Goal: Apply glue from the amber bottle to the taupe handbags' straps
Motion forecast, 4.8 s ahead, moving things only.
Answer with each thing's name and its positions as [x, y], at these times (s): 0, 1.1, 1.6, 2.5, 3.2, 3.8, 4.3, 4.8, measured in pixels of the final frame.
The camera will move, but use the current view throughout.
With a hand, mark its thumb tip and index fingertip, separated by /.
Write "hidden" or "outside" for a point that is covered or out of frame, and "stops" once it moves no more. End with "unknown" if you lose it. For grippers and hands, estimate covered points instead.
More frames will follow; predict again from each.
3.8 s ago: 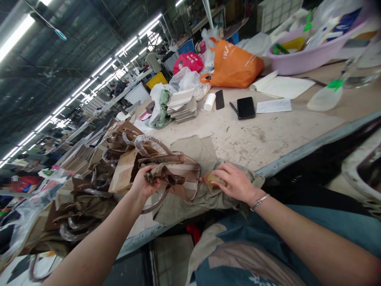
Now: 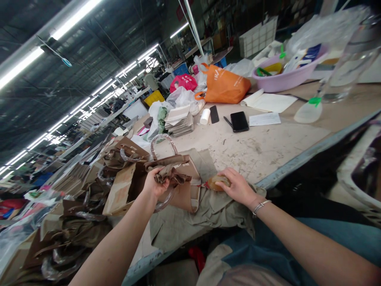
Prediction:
amber glue bottle: [218, 183] [220, 183] [220, 180] [219, 181] [217, 175] [217, 169] [218, 176] [219, 179]
right hand: [217, 182]/[218, 176] [220, 182]/[219, 178] [220, 177]/[220, 172] [219, 178]/[220, 173] [223, 179]/[216, 176] [221, 172]/[219, 166] [218, 179]/[217, 174] [219, 178]/[219, 173]

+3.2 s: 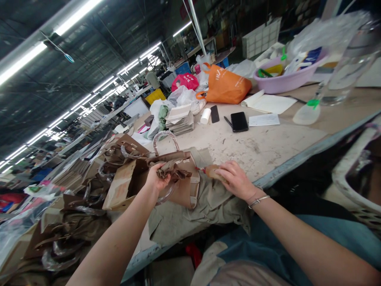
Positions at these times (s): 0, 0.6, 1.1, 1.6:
right hand: [222, 177]/[215, 174] [220, 170]/[218, 164] [217, 176]/[216, 172] [218, 176]/[218, 171]

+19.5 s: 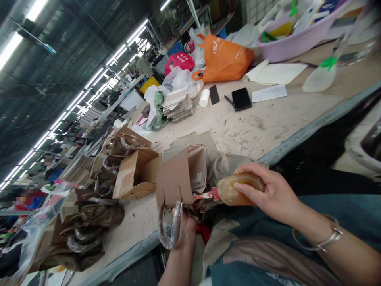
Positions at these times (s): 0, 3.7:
amber glue bottle: [239, 190] [246, 183]

